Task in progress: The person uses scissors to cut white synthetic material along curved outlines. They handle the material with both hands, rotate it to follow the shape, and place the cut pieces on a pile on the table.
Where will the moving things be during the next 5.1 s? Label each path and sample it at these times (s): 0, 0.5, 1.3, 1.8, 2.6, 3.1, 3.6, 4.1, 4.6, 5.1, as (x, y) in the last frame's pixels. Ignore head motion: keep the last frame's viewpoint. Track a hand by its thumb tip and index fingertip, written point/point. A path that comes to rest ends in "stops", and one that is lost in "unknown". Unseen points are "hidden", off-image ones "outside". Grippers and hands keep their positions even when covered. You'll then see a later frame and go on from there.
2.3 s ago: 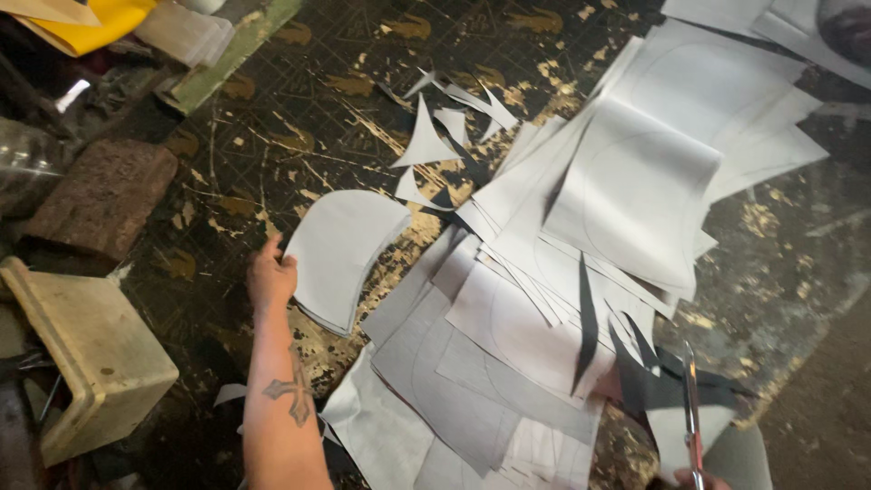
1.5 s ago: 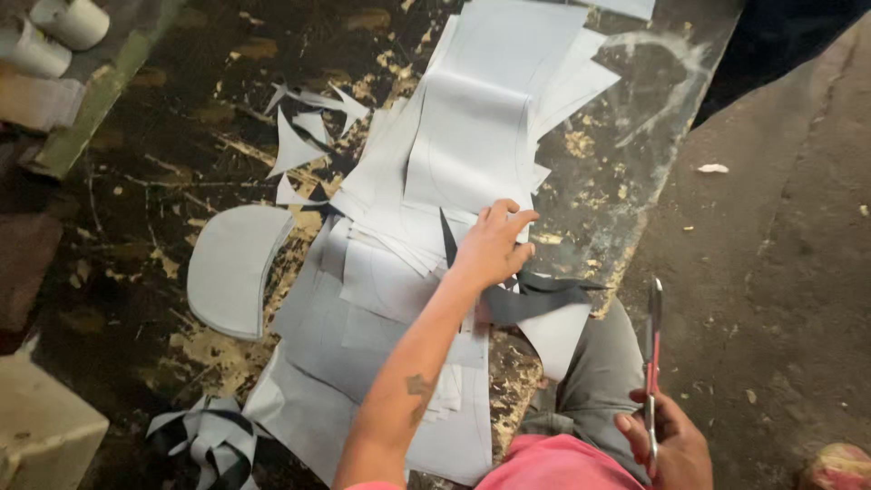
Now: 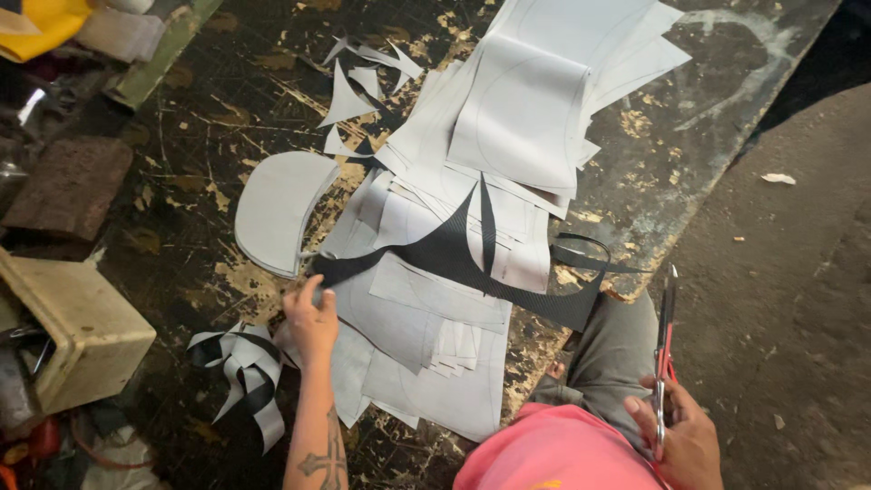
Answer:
metal scissors: (664, 361) (651, 366) (650, 366) (637, 367) (591, 408) (609, 390) (601, 379) (603, 376) (581, 377) (595, 374)
large black-and-white offcut: (449, 259) (446, 254) (434, 226) (484, 273) (519, 289) (496, 301) stops
small white material strip: hidden hidden hidden hidden hidden (424, 301) (423, 302) (412, 315) (506, 273) (569, 280)
left hand: (329, 291)/(316, 274) (447, 297)/(423, 271) (384, 227)/(378, 230) (478, 311)/(489, 292) (498, 371)/(529, 314) (397, 290)/(368, 256) (433, 318)/(406, 302) (417, 320)/(390, 293) (509, 291)/(496, 246) (567, 313)/(561, 229)
right hand: (631, 403)/(643, 384) (623, 412)/(636, 391) (623, 408)/(635, 389) (613, 414)/(622, 389) (619, 488)/(613, 448) (605, 451)/(615, 412) (597, 440)/(610, 406) (594, 437)/(610, 400) (599, 464)/(580, 402) (597, 472)/(581, 397)

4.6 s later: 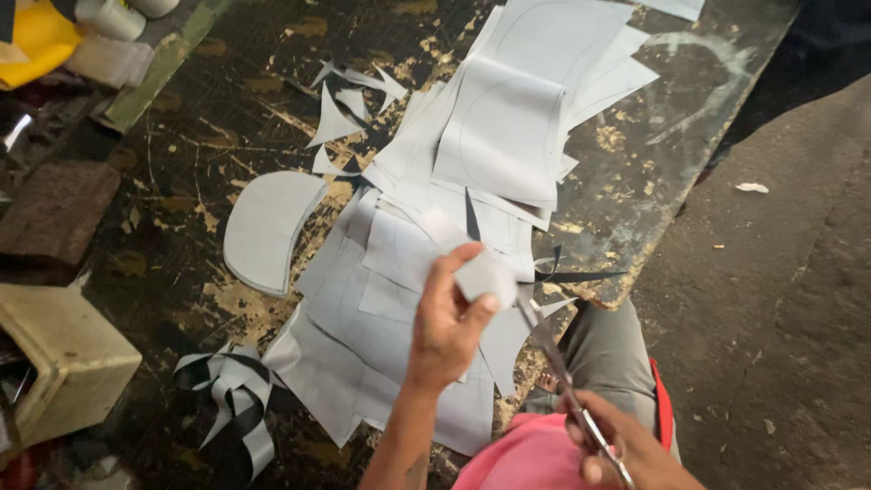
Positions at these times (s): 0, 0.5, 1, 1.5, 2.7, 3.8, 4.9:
metal scissors: (565, 381) (577, 376) (576, 374) (571, 375) (586, 359) (608, 369) (605, 371)
large black-and-white offcut: (509, 333) (509, 333) (509, 333) (509, 333) (509, 333) (502, 309) (473, 331)
small white material strip: (486, 279) (543, 283) (553, 281) (542, 292) hidden hidden hidden
left hand: (490, 297)/(477, 255) (545, 317)/(535, 236) (548, 315)/(538, 230) (549, 326)/(533, 238) (321, 367)/(304, 355) (505, 351)/(472, 308) (462, 366)/(442, 331)
right hand: (583, 466)/(566, 407) (581, 471)/(566, 401) (572, 467)/(565, 403) (559, 454)/(562, 406) (566, 419)/(573, 390) (585, 426)/(596, 394) (584, 428)/(597, 395)

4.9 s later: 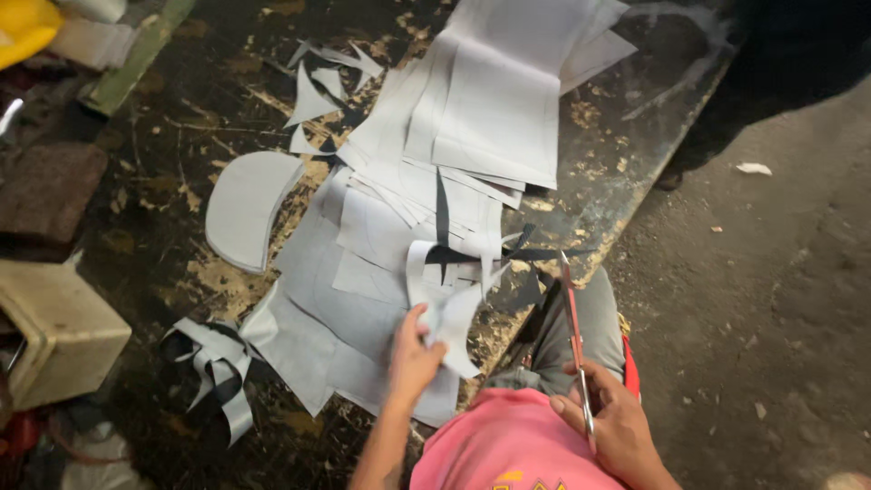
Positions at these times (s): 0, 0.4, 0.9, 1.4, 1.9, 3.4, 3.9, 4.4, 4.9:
metal scissors: (577, 351) (565, 350) (529, 365) (503, 364) (496, 361) (513, 351) (511, 355) (549, 343) (584, 336)
large black-and-white offcut: (446, 310) (445, 381) (389, 281) (367, 262) (408, 264) (454, 280) (452, 295) (407, 273) (407, 273)
left hand: (442, 348)/(424, 315) (432, 390)/(414, 371) (399, 311)/(369, 232) (397, 293)/(352, 204) (428, 311)/(385, 208) (455, 310)/(432, 221) (458, 316)/(437, 232) (421, 319)/(403, 288) (503, 312)/(501, 288)
right hand: (555, 405)/(569, 375) (549, 407)/(560, 377) (531, 439)/(524, 386) (509, 443)/(500, 384) (493, 449)/(488, 375) (498, 438)/(502, 374) (491, 421)/(501, 380) (529, 402)/(537, 372) (556, 393)/(566, 370)

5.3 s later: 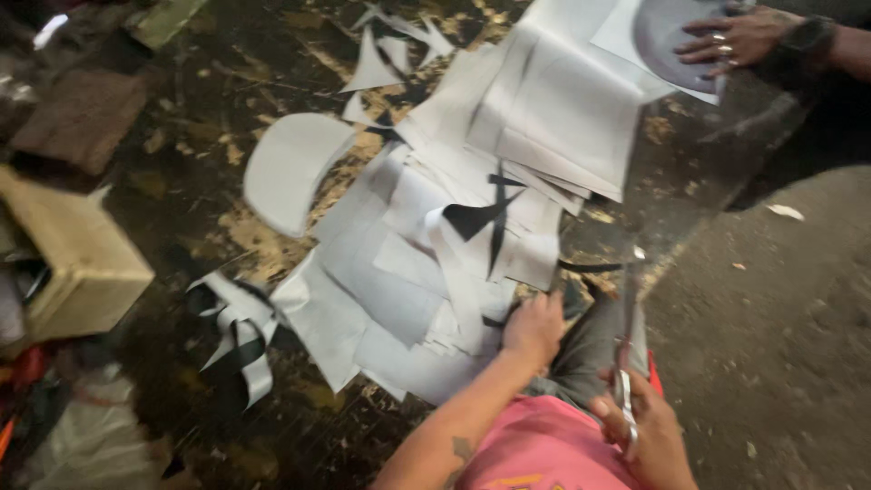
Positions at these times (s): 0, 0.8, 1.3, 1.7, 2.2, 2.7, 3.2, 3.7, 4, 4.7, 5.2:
metal scissors: (626, 354) (627, 337) (630, 345) (637, 360) (652, 373) (654, 366) (661, 360) (630, 365) (601, 375) (590, 357) (586, 355)
large black-and-white offcut: (459, 265) (459, 265) (459, 265) (459, 265) (459, 265) (459, 265) (459, 265) (497, 249) (549, 279) (576, 270) (572, 278)
triangular black-and-white scrap: (541, 313) (504, 342) (560, 344) (567, 347) (577, 331) (507, 273) (404, 59) stops
left hand: (568, 329)/(560, 305) (558, 328)/(557, 324) (559, 335)/(564, 327) (560, 338)/(574, 325) (558, 326)/(569, 321) (492, 262)/(515, 243) (441, 173)/(416, 142) (490, 276)/(491, 232) (543, 313)/(535, 238) (574, 328)/(559, 249) (571, 326)/(554, 251)
right hand: (601, 407)/(608, 381) (595, 391)/(606, 372) (596, 400)/(607, 376) (602, 406)/(614, 384) (614, 415)/(627, 394) (613, 407)/(626, 388) (618, 401)/(630, 387) (594, 411)/(609, 385) (580, 427)/(586, 379) (562, 424)/(569, 369) (553, 415)/(563, 369)

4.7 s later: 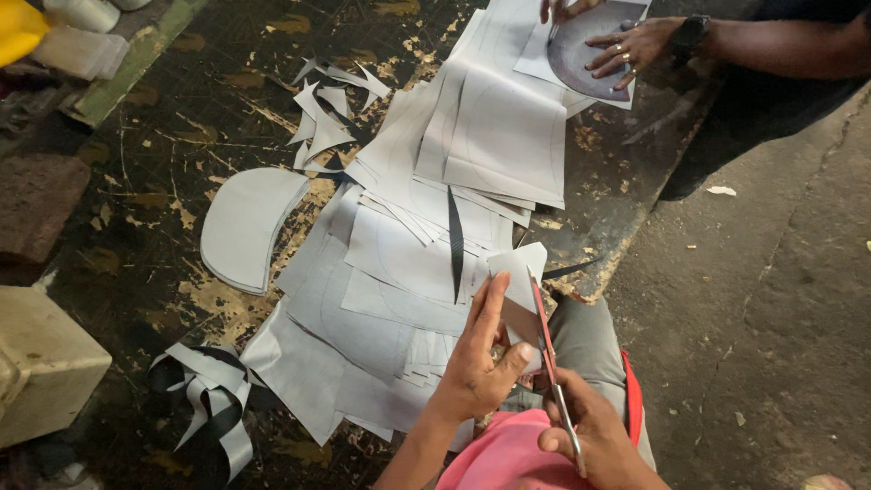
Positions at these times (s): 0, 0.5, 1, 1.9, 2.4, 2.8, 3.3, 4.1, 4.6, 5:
metal scissors: (553, 370) (549, 369) (549, 362) (553, 379) (500, 366) (544, 371) (603, 353) (599, 355) (621, 373) (631, 381)
large black-and-white offcut: (517, 293) (516, 300) (525, 318) (384, 253) (402, 268) (462, 316) (482, 316) (209, 395) hidden hidden
thin black sliver: (456, 245) (456, 245) (456, 245) (456, 245) (456, 245) (456, 245) (456, 245) (456, 245) (474, 206) (466, 280)
left hand: (526, 348)/(497, 276) (523, 347)/(493, 278) (530, 369)/(503, 301) (414, 288)/(348, 224) (440, 288)/(363, 254) (412, 305)/(389, 269) (460, 308)/(462, 299) (364, 302)/(357, 281) (480, 240)/(478, 224) (467, 238)/(465, 218)
right hand: (538, 444)/(538, 385) (529, 436)/(532, 387) (529, 428)/(534, 383) (572, 443)/(551, 404) (544, 413)/(491, 406) (546, 414)/(535, 402) (615, 409)/(588, 389) (595, 402)/(587, 390) (604, 416)/(605, 400) (611, 422)/(613, 406)

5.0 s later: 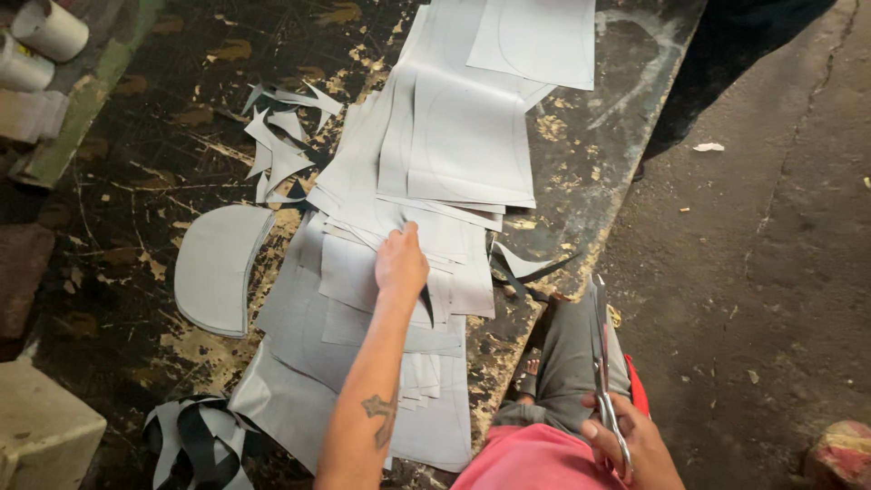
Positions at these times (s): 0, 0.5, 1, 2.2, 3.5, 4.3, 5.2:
metal scissors: (603, 378) (621, 384) (613, 359) (613, 367) (596, 360) (558, 379) (554, 374)
thin black sliver: (425, 297) (528, 233) (388, 183) (270, 102) stops
long white sheet with traced curves: (471, 116) (471, 116) (471, 116) (452, 123) (352, 339) (359, 347) (414, 322)
left hand: (420, 253)/(414, 232) (512, 278)/(510, 256) (372, 176)/(379, 169) (400, 174)/(379, 142) (440, 309)/(464, 313) (473, 305)/(478, 296) (500, 322)/(509, 313)
right hand: (585, 426)/(589, 406) (601, 430)/(607, 409) (592, 418)/(600, 397) (586, 419)/(598, 401) (582, 416)/(591, 392) (567, 436)/(567, 407) (540, 463)/(546, 384)

